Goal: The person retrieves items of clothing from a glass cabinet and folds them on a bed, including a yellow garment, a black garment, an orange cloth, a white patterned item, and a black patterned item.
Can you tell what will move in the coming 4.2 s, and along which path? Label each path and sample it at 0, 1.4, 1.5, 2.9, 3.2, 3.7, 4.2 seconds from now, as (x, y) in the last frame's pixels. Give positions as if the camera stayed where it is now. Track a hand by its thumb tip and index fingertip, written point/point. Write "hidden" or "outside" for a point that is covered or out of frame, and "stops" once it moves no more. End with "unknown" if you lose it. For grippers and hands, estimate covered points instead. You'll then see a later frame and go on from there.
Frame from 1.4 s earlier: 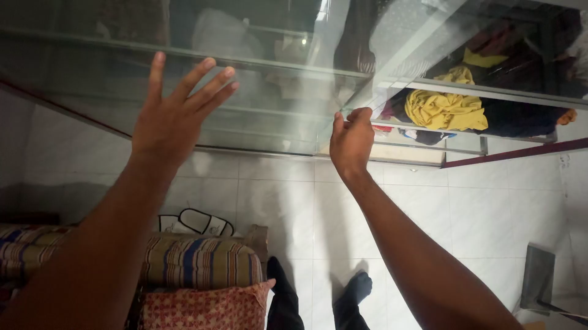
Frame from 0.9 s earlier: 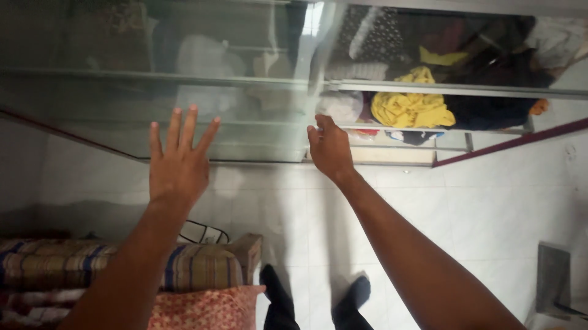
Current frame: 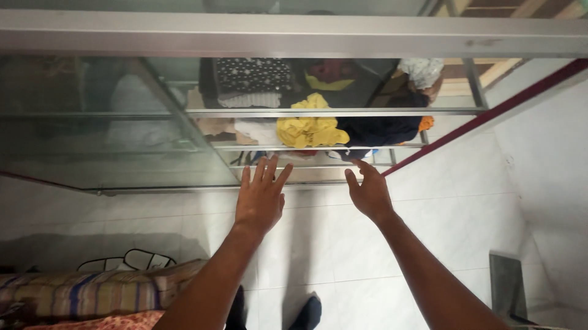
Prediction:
yellow garment: (311, 126) (311, 126) (311, 126) (316, 147) (316, 178) (243, 287) outside
left hand: (282, 196)/(288, 164) (305, 161)/(285, 135) (307, 154)/(285, 129) (320, 144)/(310, 142) (298, 169)/(301, 166) (187, 289)/(205, 279) outside
right hand: (347, 171)/(354, 159) (332, 144)/(342, 121) (329, 142)/(337, 115) (329, 152)/(320, 148) (320, 160)/(320, 164) (251, 252)/(258, 246) outside

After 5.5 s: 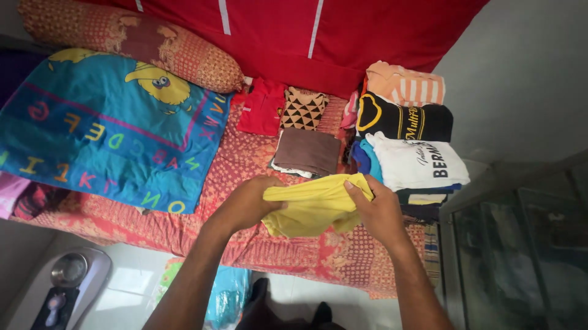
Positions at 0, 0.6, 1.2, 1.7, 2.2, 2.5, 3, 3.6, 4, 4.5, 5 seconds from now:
yellow garment: (315, 204) (286, 179) (279, 175) (262, 202) (236, 157) (213, 145) (205, 165) (198, 165) (198, 165) (198, 165) hidden
left hand: (284, 207)/(284, 196) (215, 144)/(222, 144) (220, 149)/(218, 142) (239, 158)/(240, 129) (199, 120)/(202, 116) (175, 110)/(175, 102) (169, 144)/(165, 137) (237, 146)/(236, 137) (333, 196)/(337, 181) outside outside
right hand: (349, 186)/(352, 186) (298, 162)/(301, 147) (291, 128)/(292, 121) (245, 139)/(232, 138) (225, 124)/(223, 121) (196, 110)/(198, 107) (199, 142)/(201, 138) (268, 161)/(272, 155) (361, 223)/(365, 214) outside outside

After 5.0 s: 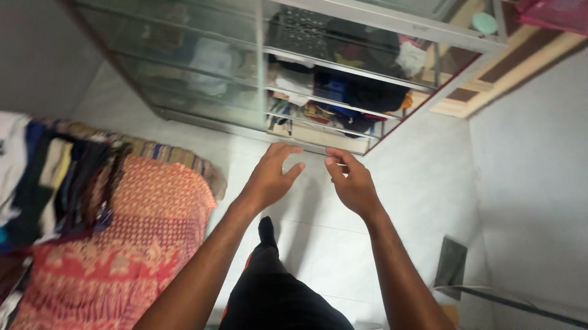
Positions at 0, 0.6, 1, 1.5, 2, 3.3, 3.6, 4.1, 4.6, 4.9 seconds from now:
black garment: hidden hidden hidden hidden (364, 86) (368, 92) (369, 98) (356, 100) (330, 106) (323, 100)
left hand: (301, 167)/(300, 152) (323, 108)/(322, 100) (320, 102)/(318, 97) (340, 109)/(334, 103) (344, 124)/(338, 116) (366, 110)/(356, 92) (366, 112)/(364, 94) (352, 108)/(349, 98) (317, 88)/(316, 87) (293, 73)/(300, 85)
right hand: (328, 160)/(326, 151) (341, 117)/(344, 116) (347, 110)/(348, 110) (370, 109)/(369, 107) (368, 106)/(369, 102) (364, 99)/(370, 97) (364, 103)/(366, 102) (369, 99)/(370, 91) (349, 103)/(346, 102) (349, 85)/(340, 85)

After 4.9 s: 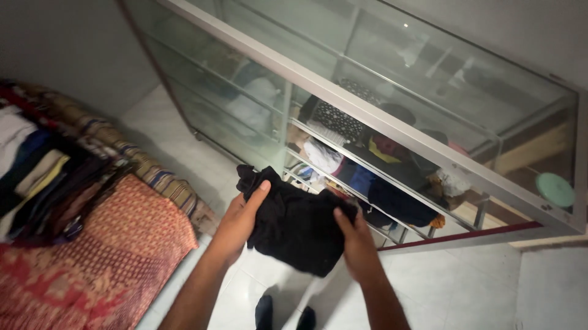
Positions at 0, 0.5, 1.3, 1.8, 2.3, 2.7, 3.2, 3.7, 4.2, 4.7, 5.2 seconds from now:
black garment: (294, 225) (246, 226) (125, 277) outside outside outside outside outside outside stops
left hand: (263, 184)/(276, 193) (227, 209)/(235, 213) outside unknown
right hand: (340, 212)/(335, 202) (304, 214)/(301, 202) outside outside unknown

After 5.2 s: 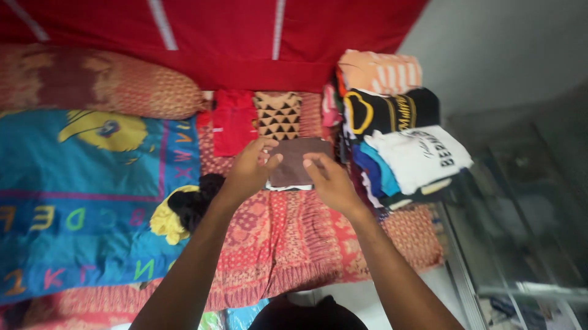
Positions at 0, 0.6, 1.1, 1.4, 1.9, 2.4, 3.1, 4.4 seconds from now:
left hand: (280, 158)/(275, 144) (451, 224)/(449, 208) outside outside outside outside outside outside
right hand: (307, 165)/(306, 158) (486, 245)/(480, 234) outside outside outside outside outside outside

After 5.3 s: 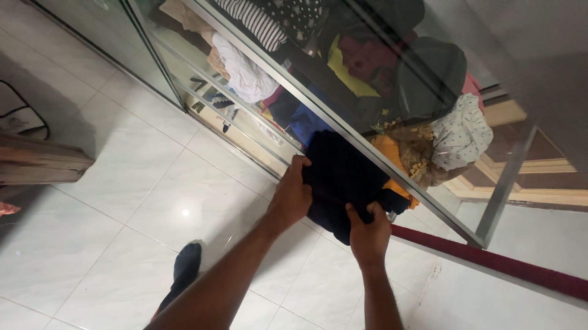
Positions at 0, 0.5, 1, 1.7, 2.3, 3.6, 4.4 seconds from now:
navy blue garment: (342, 183) (332, 198) (286, 253) hidden hidden hidden hidden
left hand: (304, 188)/(307, 164) (295, 196)/(291, 182) (260, 242)/(212, 251) unknown
right hand: (348, 206)/(357, 215) (353, 220)/(371, 189) (323, 265)/(350, 247) unknown

